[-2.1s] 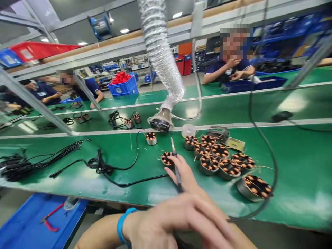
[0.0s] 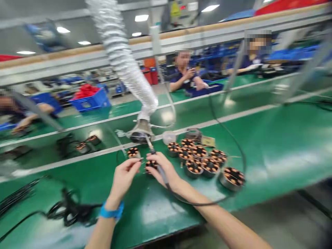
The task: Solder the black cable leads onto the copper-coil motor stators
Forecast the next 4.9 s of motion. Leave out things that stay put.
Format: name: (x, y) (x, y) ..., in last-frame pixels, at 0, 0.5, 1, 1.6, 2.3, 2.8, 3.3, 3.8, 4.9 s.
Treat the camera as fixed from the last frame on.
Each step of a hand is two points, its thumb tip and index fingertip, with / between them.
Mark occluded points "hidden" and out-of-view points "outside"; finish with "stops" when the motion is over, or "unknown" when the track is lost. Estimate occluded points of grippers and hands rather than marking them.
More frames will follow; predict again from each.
soldering iron: (160, 169) (154, 163) (154, 165) (153, 168) (151, 171) (164, 166) stops
copper-coil motor stator: (151, 166) (142, 170) (140, 171) (143, 166) stops
coiled black power cable: (72, 210) (43, 215) (39, 217) (56, 205) (59, 204) (61, 205) (63, 203) stops
thin solder wire: (118, 140) (98, 128) (91, 122) (89, 113) (86, 115) (86, 115) (86, 117) stops
left hand: (139, 164)/(139, 163) (139, 163)/(142, 170) (136, 164)/(137, 166) (143, 171)/(143, 175) (140, 168)/(140, 172) (136, 165)/(136, 168) stops
right hand: (147, 168)/(145, 160) (142, 162)/(143, 156) (139, 165)/(144, 160) (142, 167)/(142, 163) (143, 167)/(138, 165) (154, 161)/(148, 159) (152, 167)/(146, 169) (152, 167)/(146, 168) (155, 165)/(149, 166)

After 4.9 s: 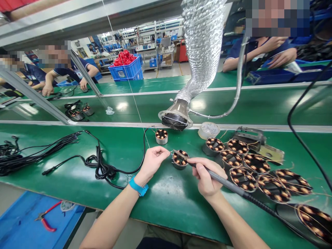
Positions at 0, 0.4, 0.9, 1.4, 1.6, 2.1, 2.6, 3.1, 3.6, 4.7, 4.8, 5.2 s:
soldering iron: (214, 175) (213, 175) (204, 171) (186, 165) (187, 166) (190, 164) (189, 160) (213, 175) (215, 176) (214, 173) (205, 172) (184, 166)
right hand: (198, 163)/(189, 162) (198, 163)/(188, 161) (190, 157)/(183, 151) (177, 154)/(172, 145) (177, 154)/(172, 146) (177, 156)/(175, 146) (178, 152)/(176, 143) (198, 163)/(191, 159) (196, 163)/(188, 164) (197, 160)/(188, 158) (190, 158)/(183, 154) (176, 157)/(171, 146)

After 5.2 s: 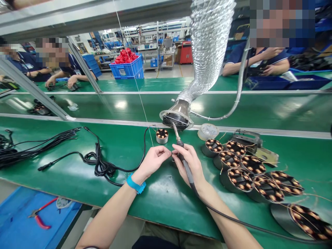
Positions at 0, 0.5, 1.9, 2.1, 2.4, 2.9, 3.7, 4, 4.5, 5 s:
soldering iron: (186, 165) (190, 168) (218, 180) (216, 180) (217, 174) (221, 169) (224, 174) (217, 171) (190, 167) (189, 167)
thin solder wire: (137, 84) (139, 79) (138, 80) (139, 81) (139, 81) (138, 81) (138, 80) (138, 80) (133, 78) (136, 78)
right hand: (177, 156)/(173, 145) (180, 158)/(178, 148) (201, 168)/(192, 168) (197, 166)/(189, 168) (200, 161)/(191, 164) (207, 158)/(197, 161) (208, 159)/(198, 160) (203, 158)/(196, 154) (179, 161)/(181, 147) (179, 160)/(180, 148)

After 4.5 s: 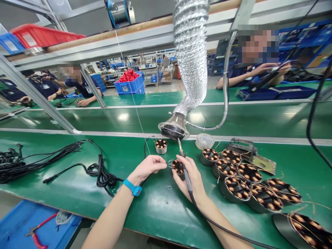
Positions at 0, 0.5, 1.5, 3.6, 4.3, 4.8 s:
soldering iron: (186, 175) (185, 175) (184, 178) (198, 169) (202, 167) (205, 165)
copper-coil motor stator: (178, 168) (178, 168) (179, 170) (157, 154) (173, 110) (180, 102)
copper-coil motor stator: (161, 146) (161, 146) (161, 146) (150, 143) (158, 122) (162, 108)
coiled black power cable: (103, 175) (107, 174) (109, 176) (84, 177) (119, 147) (120, 143)
thin solder wire: (133, 97) (137, 96) (140, 99) (143, 123) hidden hidden
left hand: (168, 166)/(164, 167) (171, 163)/(168, 168) (172, 165)/(170, 170) (167, 160)/(164, 147) (170, 118)/(168, 113) (128, 130)/(124, 133)
right hand: (177, 169)/(177, 156) (177, 169)/(177, 157) (177, 170)/(172, 160) (189, 162)/(191, 155) unknown

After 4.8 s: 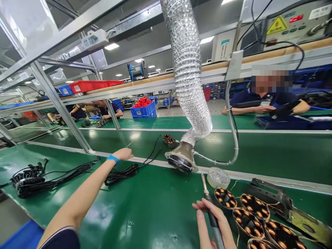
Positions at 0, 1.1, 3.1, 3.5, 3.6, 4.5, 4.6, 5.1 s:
soldering iron: (212, 216) outside outside outside outside outside stops
coiled black power cable: (123, 173) (130, 138) stops
left hand: (135, 156)/(131, 159) (156, 170)/(159, 161) (194, 203)/(199, 196) outside/(326, 24) (305, 22)/(290, 16) (319, 9)/(316, 5) outside outside
right hand: (200, 211)/(203, 201) outside outside outside outside outside outside outside

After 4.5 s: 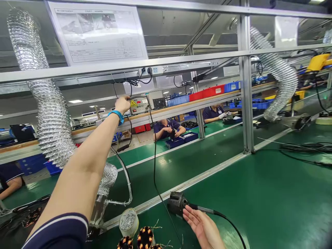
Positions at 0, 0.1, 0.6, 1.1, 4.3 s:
left hand: (129, 102)/(130, 99) (135, 101)/(135, 98) (156, 97)/(157, 94) (166, 102)/(159, 92) outside
right hand: (194, 207)/(193, 211) (193, 207)/(195, 211) (193, 210)/(197, 211) (192, 213)/(197, 209) unknown

